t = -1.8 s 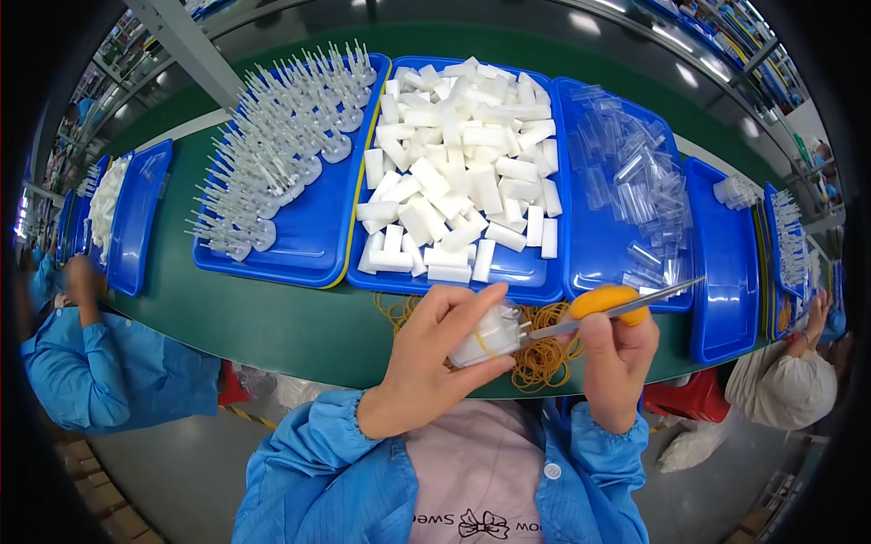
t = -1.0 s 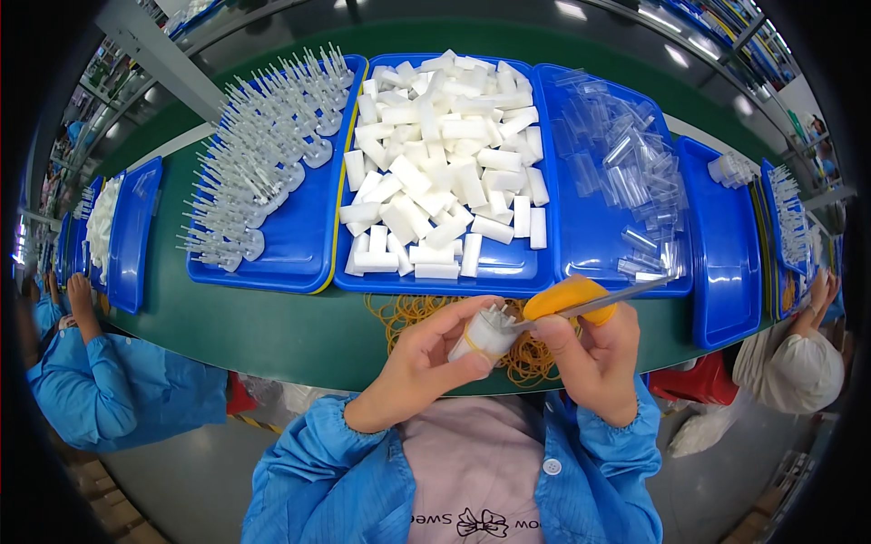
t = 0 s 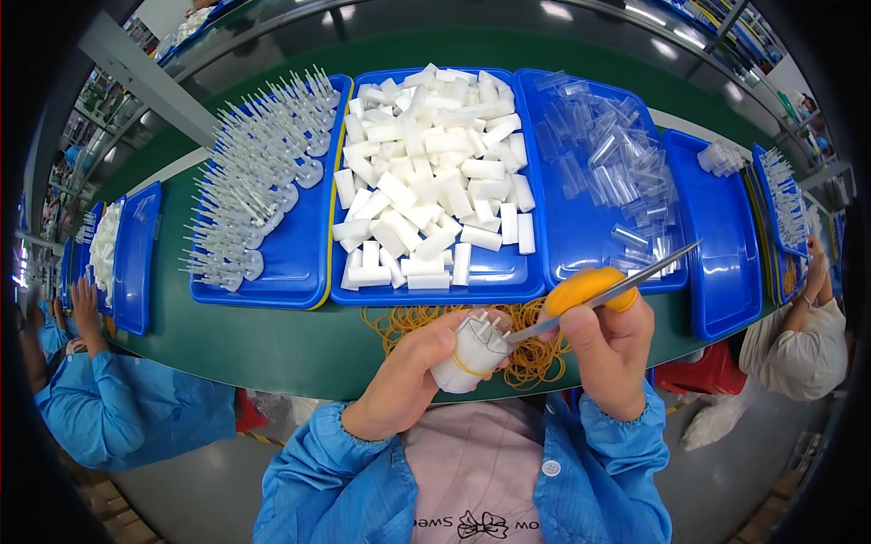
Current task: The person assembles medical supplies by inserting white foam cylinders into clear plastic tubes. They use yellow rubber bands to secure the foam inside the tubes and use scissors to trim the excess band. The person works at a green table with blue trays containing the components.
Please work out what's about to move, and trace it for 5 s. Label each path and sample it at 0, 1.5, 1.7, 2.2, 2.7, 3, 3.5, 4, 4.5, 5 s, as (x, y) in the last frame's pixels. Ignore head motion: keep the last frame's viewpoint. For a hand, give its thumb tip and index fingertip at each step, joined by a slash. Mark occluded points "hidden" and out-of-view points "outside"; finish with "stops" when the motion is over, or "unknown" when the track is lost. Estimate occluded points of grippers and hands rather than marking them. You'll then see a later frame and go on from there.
metal tweezers: (602, 295) (644, 323) (645, 320) (648, 311) stops
rubber-banded foam and tube assembly: (471, 354) (460, 348) (472, 348) (498, 354) (513, 367) (511, 369) (513, 375) (511, 374) (517, 379) (521, 380)
left hand: (456, 329)/(497, 313) (451, 322)/(509, 311) (472, 323)/(527, 316) (492, 320)/(543, 326) (520, 364)/(545, 329) (518, 363)/(539, 325) (516, 364)/(536, 320) (509, 361)/(534, 330) (509, 355)/(534, 336) (521, 369)/(539, 332)
right hand: (567, 311)/(553, 298) (664, 327)/(668, 313) (624, 368)/(644, 323) (512, 397)/(535, 311) (516, 405)/(546, 316) (517, 405)/(545, 323) (513, 406)/(537, 326) (511, 405)/(538, 327) (512, 405)/(541, 328) (508, 411)/(541, 333)

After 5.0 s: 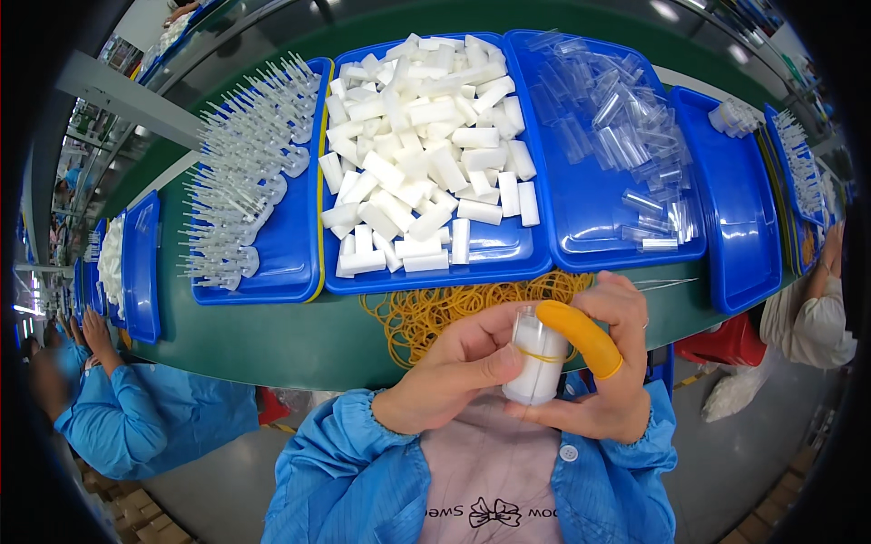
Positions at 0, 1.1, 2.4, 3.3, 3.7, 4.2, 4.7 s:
rubber-banded foam and tube assembly: (536, 358) (554, 360) (711, 112) stops
white foam piece: hidden hidden hidden hidden (480, 139) (488, 145) (582, 355)
left hand: (525, 359)/(547, 313) (528, 377)/(559, 318) (286, 302)/(285, 302) (283, 261)/(265, 242) (271, 234)/(256, 221) (283, 241)/(274, 227) (318, 354)/(299, 323)
right hand: (514, 403)/(546, 318) (564, 435)/(590, 287) (638, 91)/(631, 67) (520, 122)/(505, 102) (500, 150)/(504, 125) (505, 151)/(485, 127) (608, 403)/(592, 358)

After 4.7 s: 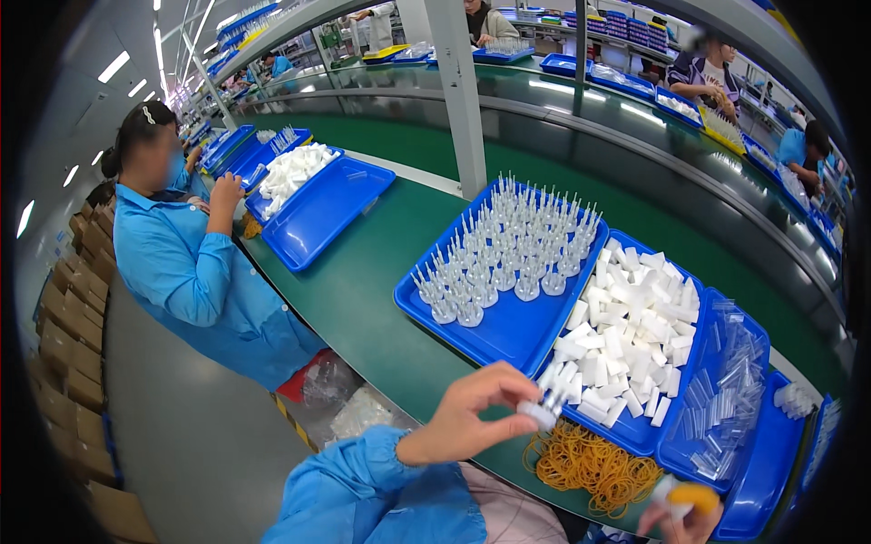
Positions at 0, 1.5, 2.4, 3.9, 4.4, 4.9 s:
pronged plastic holder: (544, 404) (584, 486) (578, 462) (567, 447) (568, 476) (570, 472)
white foam piece: (670, 495) (619, 485) (594, 457) (579, 440) (583, 470) (585, 474)
white foam piece: hidden (680, 412) (663, 421) hidden hidden hidden
white foam piece: hidden hidden hidden hidden (659, 379) (662, 439)
left hand: (537, 425)/(543, 400) (569, 496)/(585, 476) (563, 468)/(575, 453) (556, 458)/(568, 430) (555, 479)/(561, 469) (551, 475)/(568, 468)
right hand: (670, 522)/(670, 500) (633, 478)/(637, 467) (668, 433)/(670, 420) outside/(661, 533) (661, 396)/(670, 389) (669, 433)/(671, 421)

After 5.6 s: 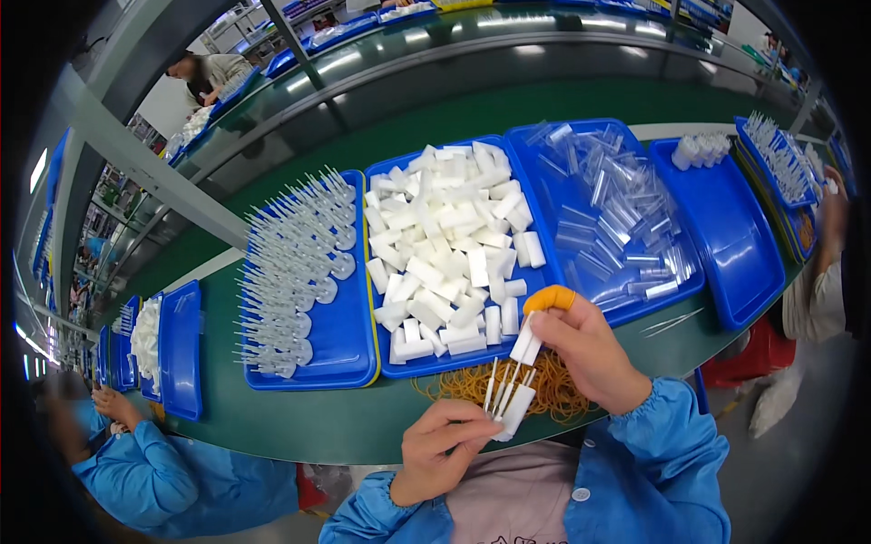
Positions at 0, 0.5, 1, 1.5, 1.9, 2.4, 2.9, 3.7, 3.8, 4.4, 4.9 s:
pronged plastic holder: (499, 416) (494, 409) (492, 411) (469, 402) (483, 405) (473, 418) (463, 398) (487, 410) (489, 408) (488, 403) (471, 392)
white foam piece: (516, 409) (513, 404) (513, 401) (487, 390) (500, 394) hidden hidden hidden hidden hidden hidden
white foam piece: (528, 340) (522, 357) (497, 396) (477, 386) (491, 391) hidden hidden hidden hidden hidden hidden
white foam piece: (514, 288) (514, 288) (514, 288) (510, 291) (509, 316) (486, 409) (472, 380) (477, 385) (480, 383) (480, 378) hidden
white foam piece: hidden hidden hidden hidden hidden (514, 290) (507, 287) (508, 332) (512, 335) (497, 376) (480, 365)
left hand: (486, 434)/(495, 421) (488, 428)/(495, 421) (477, 423)/(471, 404) (460, 412)/(460, 399) (477, 418)/(482, 404) (469, 422)/(459, 404) (455, 410)/(450, 394) (479, 422)/(487, 413) (479, 423)/(492, 413) (478, 416)/(470, 402) (461, 403)/(460, 390)
right hand: (535, 320)/(526, 310) (532, 337)/(525, 329) (525, 356)/(512, 334) (517, 281)/(506, 267) (519, 300)/(501, 292) (497, 398)/(491, 382) (523, 287)/(513, 268) (497, 309)/(485, 323) (499, 313)/(489, 330) (505, 356)/(506, 355) (528, 322)/(522, 318)

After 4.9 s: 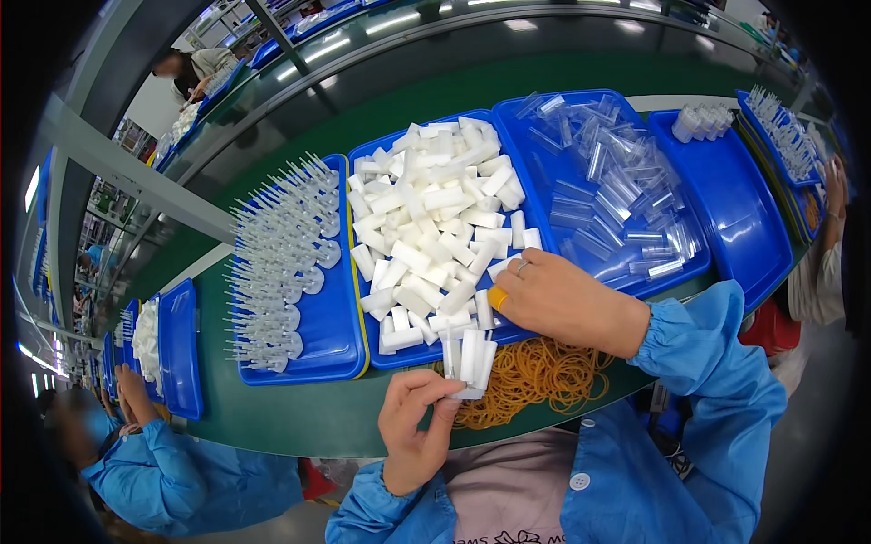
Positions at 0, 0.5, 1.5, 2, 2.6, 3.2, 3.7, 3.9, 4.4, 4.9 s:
pronged plastic holder: (465, 384) (502, 411) (514, 430) (505, 415) (495, 400) (491, 403) (497, 395) (505, 398) stops
white foam piece: (501, 305) (500, 313) (518, 402) (508, 396) (490, 380) (485, 385) hidden hidden hidden hidden
clear plastic tube: hidden hidden hidden hidden hidden hidden (610, 267) (575, 362) (541, 368) (548, 369)
left hand: (455, 395)/(453, 382) (486, 423)/(493, 408) (500, 446)/(479, 458) (516, 444)/(469, 356) (478, 408)/(483, 341) (466, 404)/(485, 353) (480, 403)/(459, 340) (497, 411)/(467, 358) (495, 412)/(483, 388) (500, 407)/(499, 389)
right hand: (525, 306)/(519, 302) (513, 317)/(484, 283) (541, 381)/(532, 365) (521, 400)/(510, 376) (502, 425)/(490, 355) (572, 276)/(575, 242) (603, 290)/(605, 247) (571, 396)/(595, 303) (527, 399)/(540, 339) (539, 394)/(551, 346)

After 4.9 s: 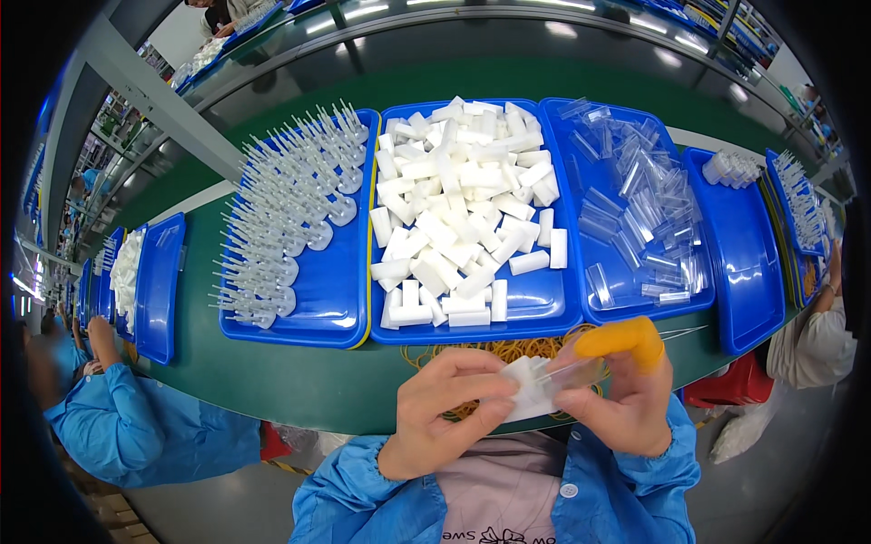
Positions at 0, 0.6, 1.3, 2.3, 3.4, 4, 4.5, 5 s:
pronged plastic holder: (517, 393) (513, 383) (509, 404) (499, 350) (521, 386) (516, 373) (522, 393) (525, 398)
clear plastic tube: (569, 373) (583, 344) (534, 382) (508, 330) hidden hidden hidden hidden
clear plastic tube: hidden hidden hidden (625, 284) (596, 349) (595, 355) (580, 388) (552, 406)
left hand: (506, 403)/(510, 385) (514, 422)/(489, 363) (511, 437)/(494, 376) (494, 379)/(485, 317) (518, 419)/(526, 363) (514, 405)/(504, 359) (521, 429)/(509, 374) (526, 442)/(485, 335)
right hand: (555, 397)/(576, 350) (576, 370)/(595, 314) (571, 410)/(582, 383) (623, 297)/(633, 249) (603, 367)/(616, 301) (610, 360)/(607, 329) (584, 400)/(593, 378) (573, 411)/(586, 389)

